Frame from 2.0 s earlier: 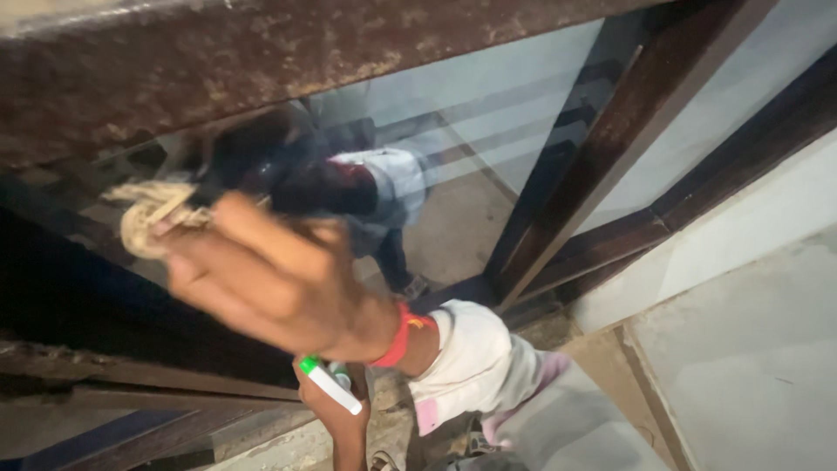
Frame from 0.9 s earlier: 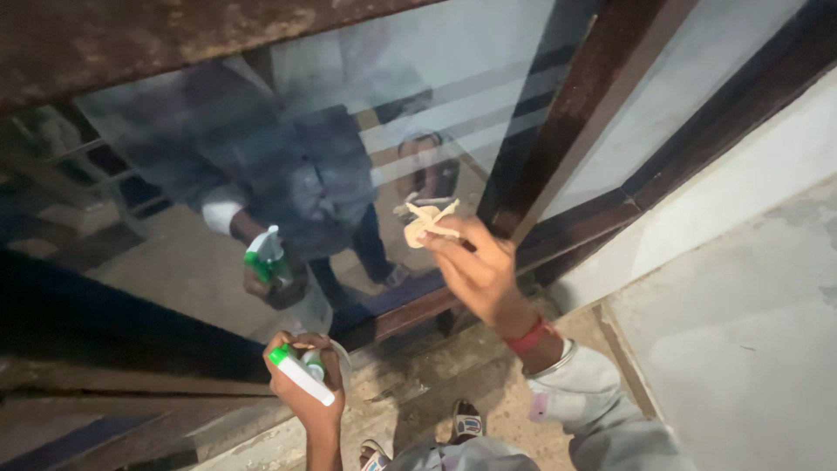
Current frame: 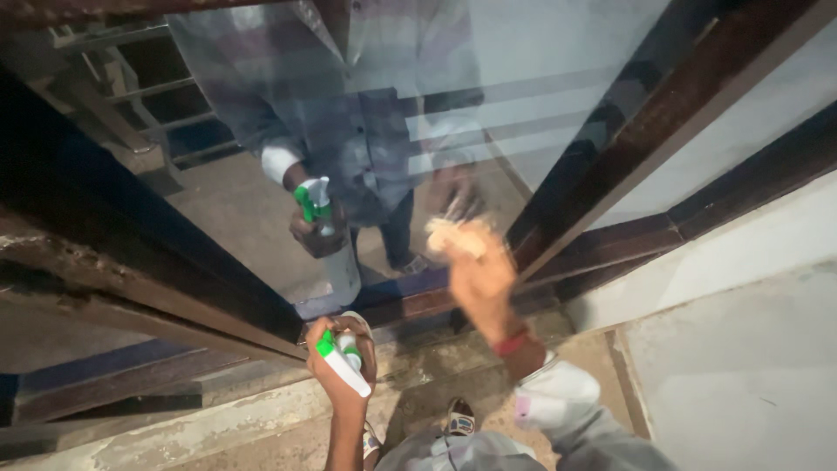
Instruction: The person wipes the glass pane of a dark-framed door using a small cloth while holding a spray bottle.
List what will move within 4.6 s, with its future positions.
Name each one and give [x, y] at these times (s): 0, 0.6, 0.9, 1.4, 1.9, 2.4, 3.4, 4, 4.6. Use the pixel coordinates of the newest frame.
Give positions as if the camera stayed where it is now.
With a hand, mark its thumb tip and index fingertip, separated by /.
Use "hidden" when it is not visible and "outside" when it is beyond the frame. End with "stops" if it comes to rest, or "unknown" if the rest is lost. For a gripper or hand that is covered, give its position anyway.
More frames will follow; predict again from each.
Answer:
small beige cloth: [451, 238] [547, 175] [431, 257] [463, 281] [440, 296] [376, 278] [382, 266] [382, 304] [316, 181]
spray bottle with green and white trigger head: [345, 356] [335, 364] [325, 363] [314, 376] [335, 382] [330, 383] [300, 387] [296, 394] [304, 387]
left hand: [361, 330]/[334, 318] [352, 340]/[322, 331] [342, 338]/[313, 328] [334, 348]/[301, 342] [355, 359]/[329, 348] [342, 361]/[329, 345] [317, 358]/[287, 354] [311, 365]/[282, 363] [316, 359]/[288, 357]
right hand: [458, 251]/[445, 239] [539, 195]/[538, 185] [436, 272]/[427, 267] [459, 297]/[456, 283] [438, 296]/[439, 288] [406, 281]/[390, 272] [411, 300]/[396, 251] [402, 297]/[392, 269] [334, 202]/[366, 164]

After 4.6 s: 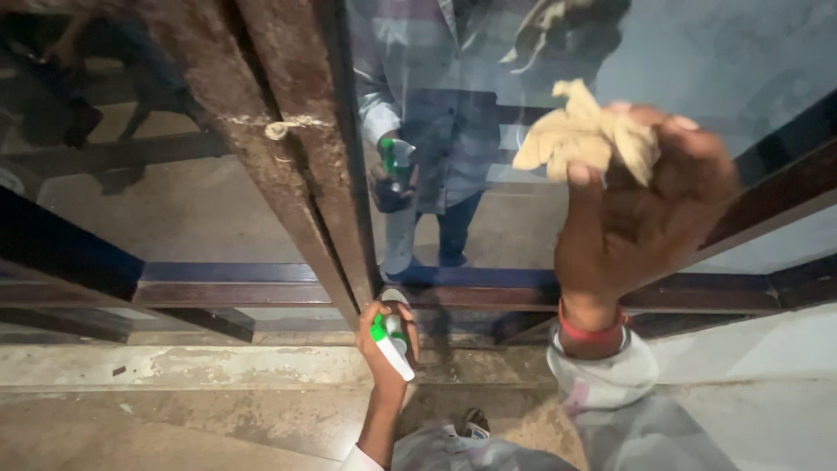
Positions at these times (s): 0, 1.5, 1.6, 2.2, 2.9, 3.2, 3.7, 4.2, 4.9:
small beige cloth: [582, 139] [589, 59] [603, 58] [405, 270] [433, 293] [387, 278] [553, 171] [426, 274] [460, 238]
left hand: [406, 318]/[387, 308] [412, 327]/[405, 310] [413, 330]/[398, 310] [398, 320]/[382, 303] [406, 325]/[381, 312] [407, 324]/[386, 310] [403, 320]/[383, 305] [391, 315]/[375, 302] [401, 317]/[378, 301]
right hand: [580, 162]/[657, 131] [574, 104]/[583, 67] [571, 92]/[585, 61] [428, 291]/[409, 271] [451, 312]/[434, 297] [402, 300]/[383, 287] [568, 171]/[556, 154] [439, 294]/[428, 283] [468, 258]/[458, 245]

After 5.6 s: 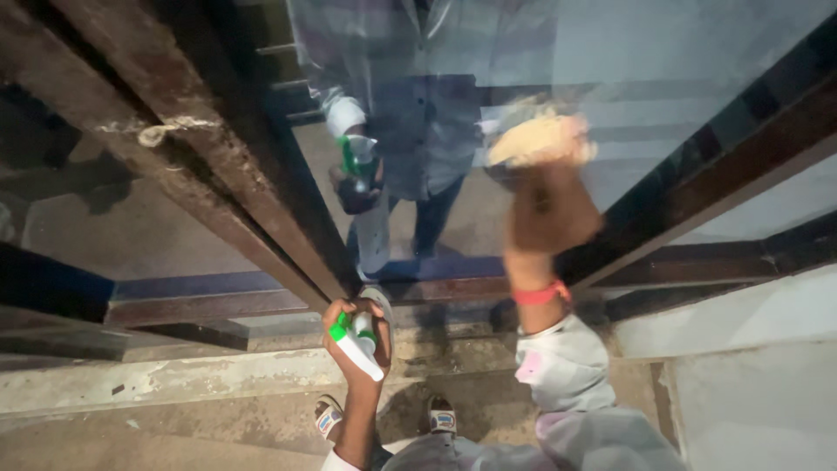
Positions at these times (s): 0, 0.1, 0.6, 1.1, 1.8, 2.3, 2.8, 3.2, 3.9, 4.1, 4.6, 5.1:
small beige cloth: [539, 140] [448, 199] [485, 234] [389, 254] [554, 271] [557, 275] [561, 273] [551, 271] [551, 216] [508, 225] [467, 270] [473, 277]
spray bottle with green and white trigger head: [361, 338] [362, 333] [361, 328] [363, 325] [368, 318] [377, 323] [380, 324] [376, 325] [371, 326] [370, 328] [365, 330] [363, 332]
left hand: [381, 315]/[353, 302] [382, 313]/[354, 299] [382, 307]/[353, 292] [382, 306]/[355, 290] [389, 298]/[356, 278] [390, 302]/[363, 287] [398, 302]/[369, 292] [393, 303]/[366, 292] [389, 306]/[363, 293] [390, 306]/[362, 294] [386, 309]/[356, 297] [384, 309]/[352, 298]
right hand: [538, 158]/[534, 147] [446, 215]/[449, 208] [500, 258]/[485, 246] [407, 275]/[395, 272] [557, 290]/[554, 278] [556, 294]/[562, 282] [538, 289]/[568, 274] [536, 272]/[549, 263] [546, 227]/[565, 222] [494, 239]/[502, 241] [463, 285]/[462, 280] [463, 282]/[488, 265]

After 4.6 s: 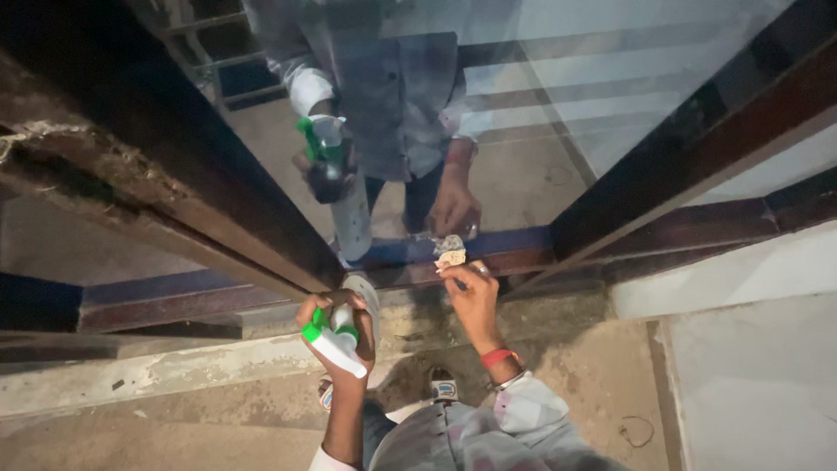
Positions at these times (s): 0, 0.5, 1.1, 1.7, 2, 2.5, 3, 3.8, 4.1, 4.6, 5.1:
small beige cloth: [450, 259] [455, 267] [527, 254] [546, 192] [542, 198] [504, 201] [492, 194] [570, 161] [564, 169] [497, 173] [491, 181]
spray bottle with green and white trigger head: [341, 332] [339, 335] [342, 304] [343, 277] stops
left hand: [363, 309]/[328, 299] [360, 308]/[324, 300] [361, 287]/[338, 256] [366, 271]/[343, 234] stops
right hand: [447, 275]/[444, 270] [446, 273]/[471, 254] [522, 259]/[540, 242] [524, 215]/[560, 172] [528, 204]/[548, 173] [496, 211]/[517, 199] [484, 200]/[500, 189] [538, 171]/[576, 143] [532, 189]/[561, 150] [495, 181]/[513, 157] [493, 189]/[493, 177]

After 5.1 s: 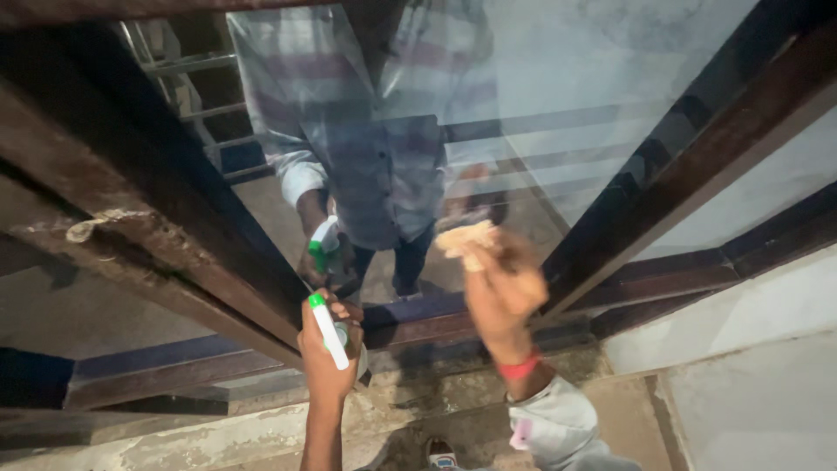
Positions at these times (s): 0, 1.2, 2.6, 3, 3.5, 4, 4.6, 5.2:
small beige cloth: [467, 242] [517, 235] [463, 227] [564, 186] [498, 231] [413, 239] [468, 226] [485, 219]
spray bottle with green and white trigger head: [333, 332] [390, 334] [392, 324] [389, 330] [386, 330] [388, 326] stops
left hand: [355, 325]/[333, 293] [398, 329]/[380, 293] [403, 315]/[392, 284] [402, 320]/[389, 287] [400, 326]/[385, 288] [402, 323]/[388, 287] [413, 318]/[398, 291] [412, 320]/[395, 289]
right hand: [470, 248]/[468, 239] [506, 238]/[521, 227] [458, 239]/[467, 230] [549, 197]/[566, 198] [485, 242]/[501, 235] [406, 255]/[411, 236] [470, 243]/[474, 226] [480, 243]/[476, 224]

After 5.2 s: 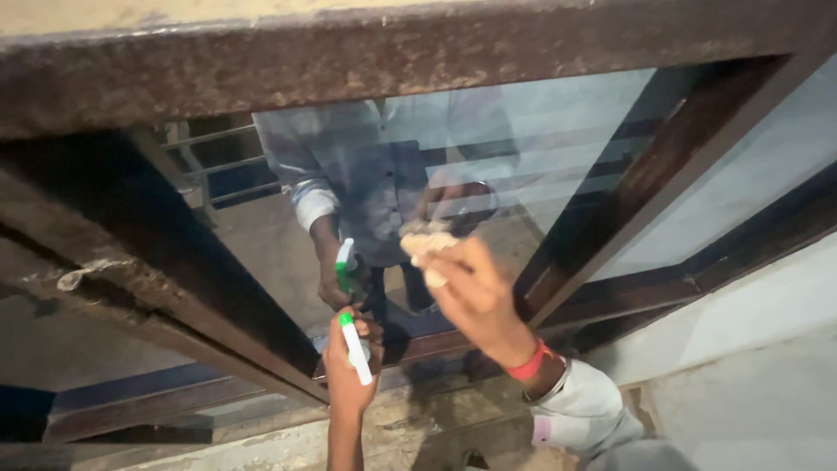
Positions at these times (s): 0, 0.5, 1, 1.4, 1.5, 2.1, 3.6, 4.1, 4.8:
small beige cloth: [429, 250] [436, 190] [457, 140] [338, 253] [346, 219] [312, 255] [333, 163] [553, 143] [575, 205]
spray bottle with green and white trigger head: [356, 348] [349, 349] [343, 351] stops
left hand: [373, 342]/[357, 312] [365, 345]/[349, 313] [357, 343]/[343, 314] [357, 347]/[341, 312] [356, 346]/[342, 312] [356, 342]/[336, 308] [352, 346]/[333, 306] [354, 343]/[335, 310] [360, 341]/[344, 313]
right hand: [426, 271]/[420, 255] [433, 204]/[444, 213] [447, 162]/[449, 140] [355, 271]/[326, 252] [358, 241]/[337, 220] [329, 279]/[296, 259] [330, 197]/[321, 177] [537, 182]/[549, 179] [566, 229]/[576, 219]

